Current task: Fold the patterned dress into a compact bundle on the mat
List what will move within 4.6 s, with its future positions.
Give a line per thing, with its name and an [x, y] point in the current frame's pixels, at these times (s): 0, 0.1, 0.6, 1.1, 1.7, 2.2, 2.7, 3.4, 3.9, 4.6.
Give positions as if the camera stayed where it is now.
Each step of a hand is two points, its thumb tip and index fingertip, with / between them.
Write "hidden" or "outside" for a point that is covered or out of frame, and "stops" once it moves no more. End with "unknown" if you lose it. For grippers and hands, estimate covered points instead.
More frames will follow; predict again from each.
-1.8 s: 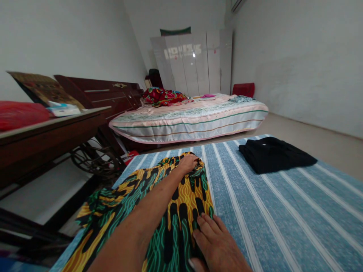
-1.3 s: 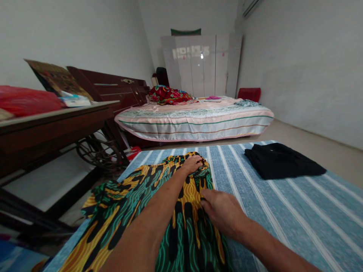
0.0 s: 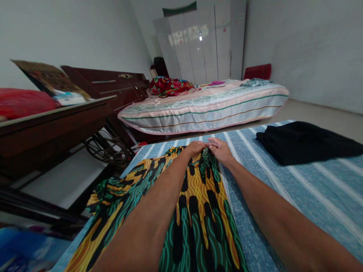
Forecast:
left hand: [206, 145]/[206, 150] [206, 142]/[206, 150] [209, 154]/[204, 153] [210, 149]/[209, 149] [205, 147]/[205, 147] [207, 148]/[207, 148] [202, 148]/[200, 151] unknown
right hand: [209, 146]/[206, 139] [210, 146]/[208, 138] [218, 146]/[213, 139] [217, 149]/[213, 141] [217, 149]/[213, 143] [212, 150]/[209, 147] [209, 155]/[210, 152] [209, 154]/[211, 147] [206, 156]/[207, 151] [205, 158]/[209, 150]

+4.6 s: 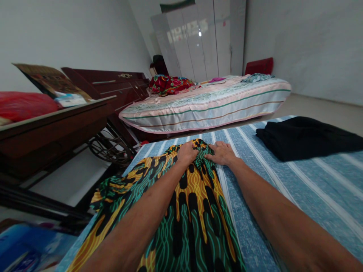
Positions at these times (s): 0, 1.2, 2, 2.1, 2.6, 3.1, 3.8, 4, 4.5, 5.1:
green, yellow and black patterned dress: [172, 210] [155, 252] [155, 252] [155, 252] [152, 262] [164, 250] [158, 226] [162, 223] [165, 220] [165, 215]
left hand: [196, 152]/[195, 149] [146, 236]/[144, 246] outside outside outside [147, 207]/[151, 210] [116, 156]/[110, 142] [155, 173]/[158, 164] [190, 168]/[183, 165] [183, 167]/[186, 167]

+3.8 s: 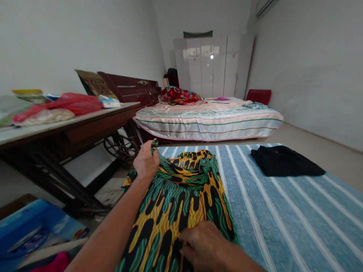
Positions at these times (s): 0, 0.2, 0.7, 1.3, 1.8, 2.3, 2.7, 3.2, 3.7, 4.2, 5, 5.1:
green, yellow and black patterned dress: [173, 210] [174, 210] [175, 209] [175, 205] [174, 205] [173, 204] [174, 201] [174, 201] [174, 202] [175, 203] [175, 206] [175, 207]
left hand: [156, 152]/[153, 142] [177, 169]/[178, 163] [201, 170]/[194, 167] [195, 169]/[196, 169] [193, 159]/[194, 159] [189, 159]/[190, 159] [200, 160]/[200, 158] [207, 163]/[209, 163] [210, 155]/[210, 155] [210, 153]/[211, 153] [213, 155]/[216, 155] [213, 156]/[216, 155]
right hand: [185, 253]/[185, 252] [183, 238]/[185, 237] [195, 211]/[195, 208] [209, 201]/[204, 201] [202, 198]/[199, 201] [197, 201]/[195, 205] [201, 191]/[198, 194] [219, 187]/[219, 190] [218, 187]/[220, 189] [219, 186]/[219, 182] [208, 190]/[207, 191] [208, 190]/[207, 191]

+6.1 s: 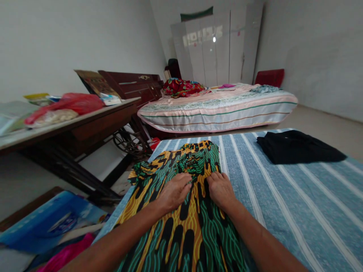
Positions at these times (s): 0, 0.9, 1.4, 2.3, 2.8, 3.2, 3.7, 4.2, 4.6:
green, yellow and black patterned dress: [180, 202] [160, 256] [151, 263] [152, 268] [153, 269] [149, 271] [152, 259] [154, 248] [156, 250]
left hand: [190, 184]/[194, 182] outside outside outside [205, 236]/[203, 242] [205, 228]/[202, 231] [204, 216]/[201, 209] [205, 202]/[200, 195] [202, 202]/[197, 184]
right hand: [210, 182]/[209, 183] [211, 203]/[208, 201] outside outside outside unknown

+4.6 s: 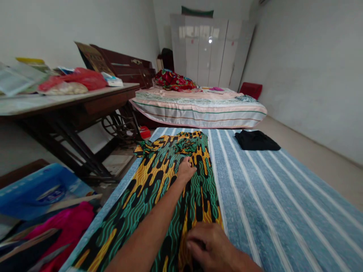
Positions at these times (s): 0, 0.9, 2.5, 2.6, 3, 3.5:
green, yellow and black patterned dress: [166, 189] [169, 182] [174, 174] stops
left hand: [194, 169]/[191, 159] [193, 161]/[188, 157] unknown
right hand: [193, 241]/[189, 247] [196, 199]/[200, 183] [193, 177]/[195, 186] [193, 177]/[195, 187] [195, 175]/[197, 184] [194, 174]/[197, 183]

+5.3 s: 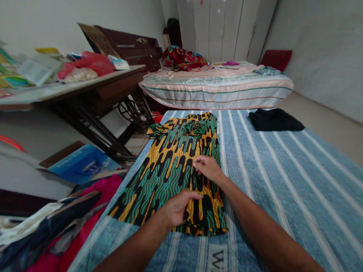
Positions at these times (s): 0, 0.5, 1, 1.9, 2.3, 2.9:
green, yellow and black patterned dress: [177, 162] [174, 165] [174, 166] [174, 167] [173, 167] [170, 165]
left hand: [201, 198]/[206, 197] [201, 192]/[210, 196] [200, 195]/[207, 197] [191, 205]/[188, 208] [187, 209]/[185, 211] [186, 215]/[184, 212]
right hand: [194, 164]/[193, 165] [217, 211]/[214, 188] [230, 220]/[223, 202] [226, 238]/[217, 216] [228, 245]/[218, 224] [202, 218]/[207, 194]

